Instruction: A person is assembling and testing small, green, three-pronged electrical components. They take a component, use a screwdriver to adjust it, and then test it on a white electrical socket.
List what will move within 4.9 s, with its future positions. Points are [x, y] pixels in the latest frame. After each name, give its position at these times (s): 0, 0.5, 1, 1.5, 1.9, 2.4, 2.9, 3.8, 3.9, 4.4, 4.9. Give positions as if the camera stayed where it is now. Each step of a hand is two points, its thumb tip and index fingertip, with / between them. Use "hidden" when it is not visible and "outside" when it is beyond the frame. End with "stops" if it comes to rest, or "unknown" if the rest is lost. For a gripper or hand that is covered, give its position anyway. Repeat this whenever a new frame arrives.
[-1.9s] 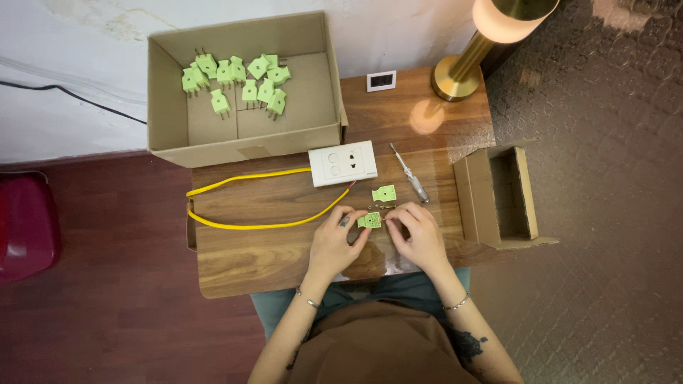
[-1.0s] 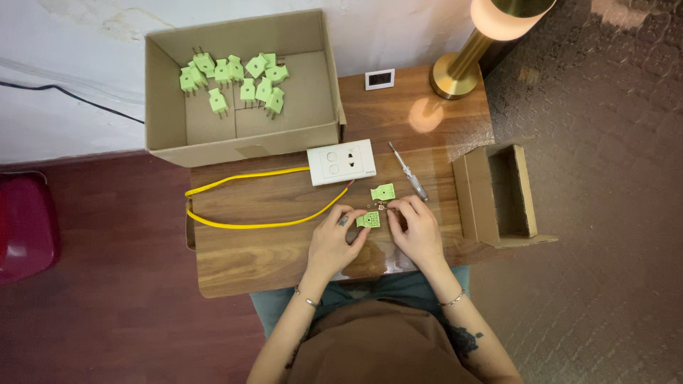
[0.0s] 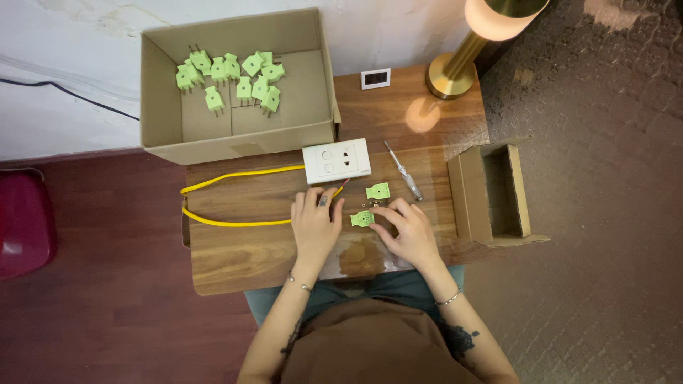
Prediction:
metal plug prong: [377, 206] [377, 206] [377, 206] hidden hidden hidden hidden [379, 206] [379, 206] [379, 208] [374, 222]
left hand: [341, 200]/[335, 192] [336, 224]/[339, 221] [343, 226]/[346, 226] [344, 224]/[347, 224] stops
right hand: [372, 225]/[372, 211] [371, 226]/[371, 211] [370, 227]/[370, 212] [371, 227]/[371, 212] [370, 227]/[371, 212] [369, 227]/[371, 212] [369, 226]/[371, 212] [387, 210]/[387, 206] [386, 209]/[386, 206] [386, 211]/[385, 209] [378, 222]/[377, 220]

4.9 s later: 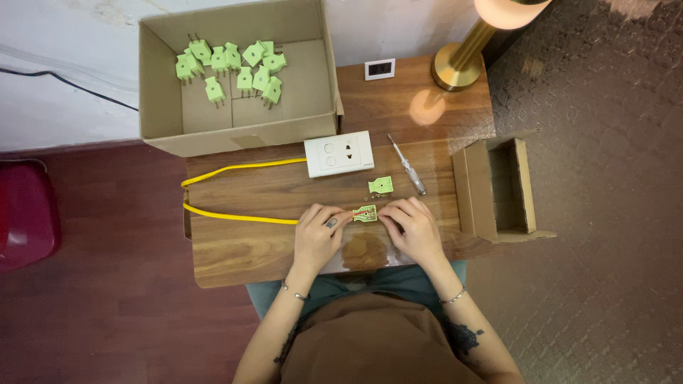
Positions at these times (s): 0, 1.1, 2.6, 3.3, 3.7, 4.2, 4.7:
metal plug prong: [383, 196] hidden [386, 198] [376, 210] stops
right hand: [381, 217]/[380, 215] [376, 219]/[375, 216] [393, 202]/[392, 199] [383, 210]/[381, 211] [390, 212]/[382, 214] [375, 218]/[375, 215] [373, 216]/[377, 216]

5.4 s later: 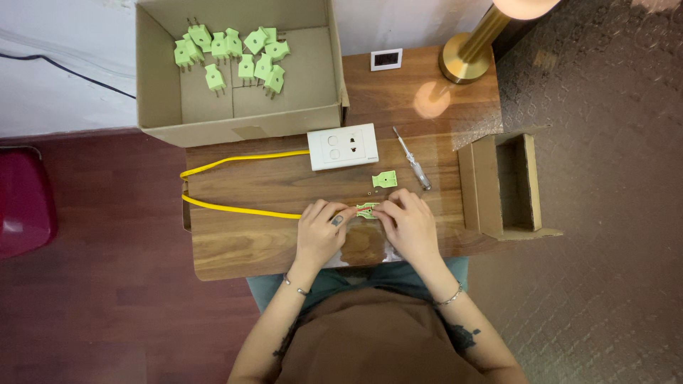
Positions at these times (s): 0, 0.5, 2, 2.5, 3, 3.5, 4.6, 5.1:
green plug cover half: [384, 179] [384, 179] [383, 179] [388, 180] [394, 185] [394, 186] [367, 210] [369, 211]
right hand: [376, 213]/[379, 212] [375, 210]/[377, 207] [391, 193]/[385, 181] [396, 191]/[391, 181] [399, 191]/[399, 177] [394, 198]/[401, 181] [373, 220]/[369, 204] [374, 222]/[371, 206]

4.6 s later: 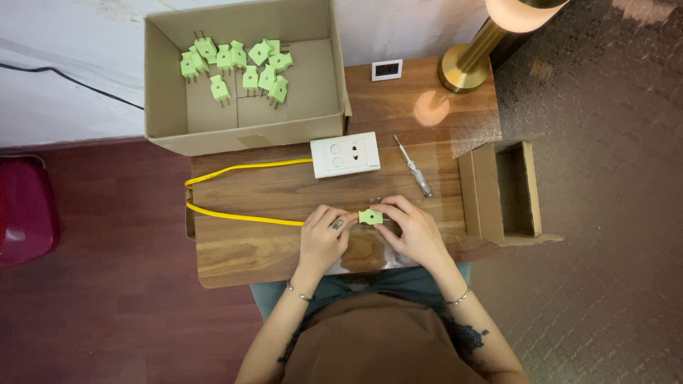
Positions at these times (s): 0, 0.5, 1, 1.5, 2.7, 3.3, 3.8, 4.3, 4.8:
small metal nut: [371, 201] [371, 201] [371, 201] [371, 201] [371, 201] [371, 201] [372, 201] [372, 200] [378, 217]
left hand: [352, 217]/[356, 217] [359, 218]/[358, 212] [374, 227]/[370, 215] [376, 225]/[368, 215] [374, 223]/[372, 227] [374, 230]/[376, 226] [366, 206]/[369, 202] [370, 204]/[370, 200] [376, 225]/[377, 220]
right hand: [376, 227]/[373, 211] [378, 229]/[374, 212] [379, 228]/[375, 215] [384, 222]/[386, 206] [384, 226]/[382, 219] [381, 225]/[380, 212] stops

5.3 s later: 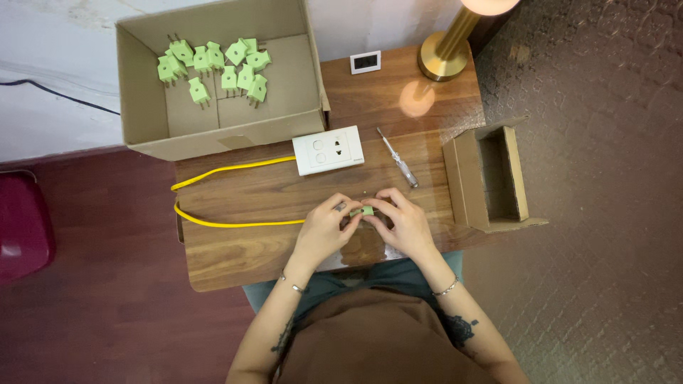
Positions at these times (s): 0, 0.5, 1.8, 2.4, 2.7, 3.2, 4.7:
green plug base half: [366, 210] [365, 210] [365, 213] [349, 188] stops
left hand: [359, 220]/[361, 210] [358, 222]/[359, 215] [356, 220]/[359, 212] [349, 196]/[347, 189] [348, 193]/[346, 186] [348, 193]/[345, 185] [352, 197]/[348, 188]
right hand: [366, 217]/[366, 204] [366, 217]/[365, 203] [366, 219]/[364, 203] [365, 194]/[366, 185] [364, 189]/[362, 188] [367, 187]/[369, 182] [365, 193]/[368, 193]

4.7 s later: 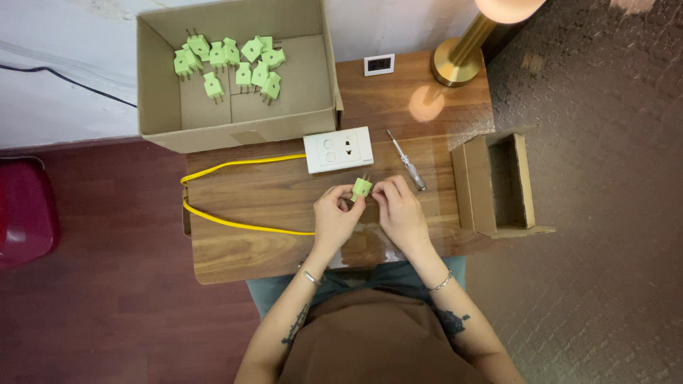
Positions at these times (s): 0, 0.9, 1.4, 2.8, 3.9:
clear tester screwdriver: [407, 162] [407, 162] [407, 162] [396, 205] [391, 201]
right hand: [374, 193]/[377, 194] [366, 196]/[370, 196] [371, 191]/[373, 188] [400, 216]/[402, 207] [397, 212]/[399, 206]

